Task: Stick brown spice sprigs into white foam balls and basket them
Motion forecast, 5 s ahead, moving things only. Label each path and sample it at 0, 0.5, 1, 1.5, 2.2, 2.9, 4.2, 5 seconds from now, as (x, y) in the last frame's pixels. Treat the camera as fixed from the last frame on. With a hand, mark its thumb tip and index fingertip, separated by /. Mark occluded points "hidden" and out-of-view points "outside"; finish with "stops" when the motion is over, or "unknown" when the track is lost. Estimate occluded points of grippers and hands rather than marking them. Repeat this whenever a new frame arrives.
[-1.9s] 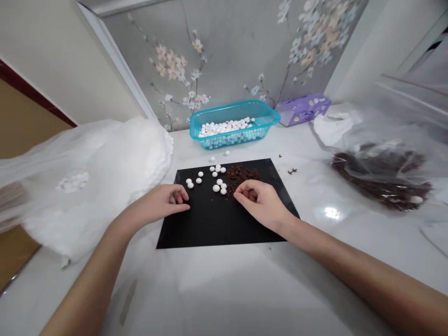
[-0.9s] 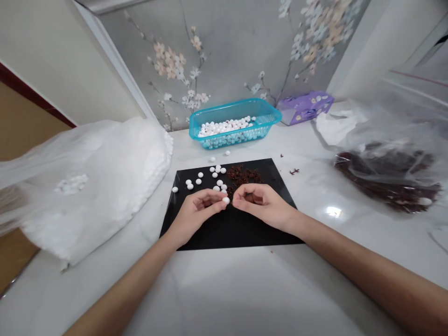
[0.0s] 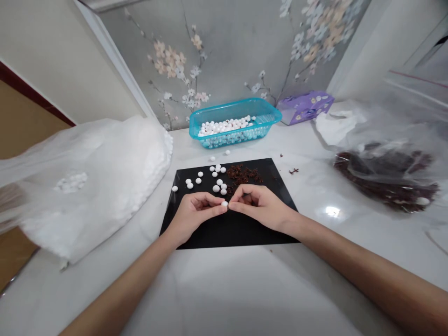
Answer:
white foam ball: (225, 203) (224, 207) (215, 197) stops
white foam ball: (190, 186) (190, 186) (190, 185) (191, 185) (224, 200) (225, 199) (224, 199) (229, 200)
left hand: (226, 210)/(223, 206) (226, 213)/(222, 209) (213, 203)/(216, 194) (191, 186)/(189, 185) (225, 206)/(226, 198) (225, 204)/(223, 198) (223, 198)/(225, 199) (209, 186)/(221, 194)
right hand: (229, 206)/(234, 208) (227, 209)/(238, 211) (243, 192)/(244, 189) (247, 190)/(245, 193) (231, 198)/(235, 206) (233, 202)/(234, 206) (234, 202)/(229, 197) (234, 205)/(233, 201)

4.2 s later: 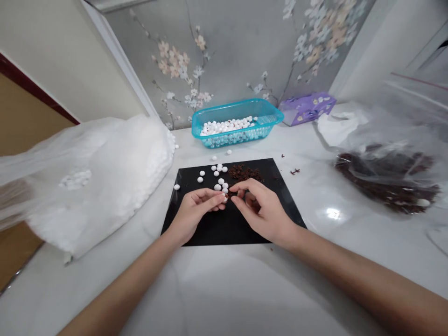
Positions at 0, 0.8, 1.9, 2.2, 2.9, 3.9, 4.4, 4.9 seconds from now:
white foam ball: (225, 198) (230, 198) (256, 186) stops
white foam ball: (177, 147) (177, 147) (193, 138) (231, 186) (231, 192) stops
left hand: (225, 197)/(226, 197) (211, 184)/(222, 193) (194, 146)/(190, 139) (230, 195)/(228, 189) stops
right hand: (236, 201)/(230, 196) (235, 203)/(235, 200) (266, 175)/(262, 170) (264, 173)/(260, 174) (258, 172)/(253, 174) (238, 190)/(237, 190) stops

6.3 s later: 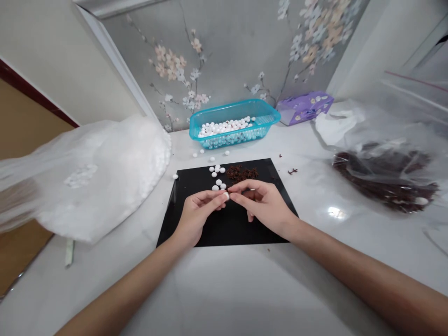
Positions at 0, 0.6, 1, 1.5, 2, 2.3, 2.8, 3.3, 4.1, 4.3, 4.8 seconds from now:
white foam ball: (175, 176) (175, 176) (175, 176) (179, 175) (182, 173) (184, 173) (203, 181) (210, 186) (224, 197) stops
left hand: (227, 197)/(226, 194) (228, 200)/(228, 200) (230, 205)/(230, 202) (195, 180)/(196, 175) (176, 179)/(183, 175) (187, 175)/(185, 170) (204, 182)/(202, 180) (211, 187)/(209, 185) (223, 201)/(223, 194) (222, 197)/(225, 192) (225, 200)/(225, 195)
right hand: (231, 197)/(229, 194) (231, 204)/(233, 208) (231, 207)/(240, 212) (235, 203)/(232, 201) (271, 173)/(265, 170) (279, 179)/(271, 174) (267, 177)/(263, 178) (262, 174)/(260, 176) (236, 197)/(238, 193) (237, 193)/(238, 191) (234, 195)/(245, 192)

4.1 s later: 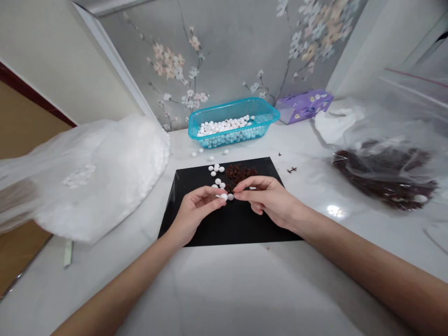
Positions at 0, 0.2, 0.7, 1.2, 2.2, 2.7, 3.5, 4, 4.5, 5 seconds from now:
left hand: (223, 200)/(223, 194) (222, 196)/(224, 191) (224, 199)/(224, 194) (224, 201)/(225, 197) (224, 205)/(224, 202) (223, 207)/(226, 202) (221, 201)/(221, 195) (226, 209)/(227, 200) stops
right hand: (236, 196)/(238, 192) (236, 192)/(237, 190) (233, 194)/(245, 191) (230, 197)/(243, 197) (227, 202)/(243, 200) (246, 187)/(243, 176) (249, 187)/(246, 189) (247, 188)/(243, 184) (243, 191)/(239, 191) (239, 198)/(234, 198)

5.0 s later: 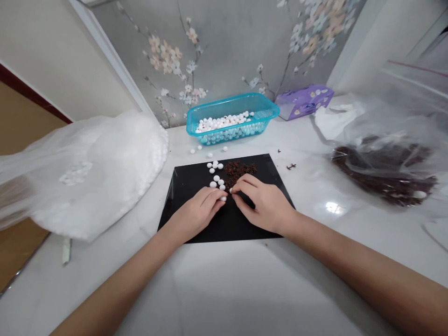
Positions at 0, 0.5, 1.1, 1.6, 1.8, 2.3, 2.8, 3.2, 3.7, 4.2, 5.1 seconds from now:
white foam ball: (223, 198) (225, 204) (233, 197) stops
white foam ball: hidden hidden hidden hidden hidden hidden hidden hidden hidden (203, 157) (241, 167)
brown spice sprig: hidden hidden hidden hidden hidden hidden hidden hidden (241, 175) (242, 173) (247, 166)
left hand: (221, 205)/(227, 197) (224, 209)/(229, 204) (214, 198)/(220, 190) (215, 196)/(216, 189) (213, 193)/(212, 188) (214, 194)/(218, 189) (211, 190)/(217, 180) (211, 189)/(213, 181) (204, 165)/(206, 158) (204, 159)/(207, 154) (241, 174)/(239, 163)
right hand: (237, 195)/(232, 195) (246, 185)/(240, 184) (247, 183)/(241, 185) (244, 184)/(240, 186) (244, 186)/(242, 187) (246, 183)/(244, 185) (246, 187)/(244, 187) (246, 187)/(242, 188) (248, 179)/(243, 178) (247, 176)/(245, 174) (253, 163)/(257, 161)

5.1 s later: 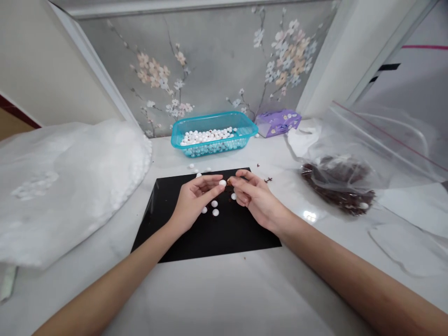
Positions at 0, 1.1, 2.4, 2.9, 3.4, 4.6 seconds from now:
left hand: (223, 189)/(221, 179) (224, 192)/(222, 185) (203, 183)/(198, 171) unknown
right hand: (233, 180)/(238, 177) (229, 183)/(240, 186) (237, 157)/(237, 168) (246, 124)/(248, 123) unknown

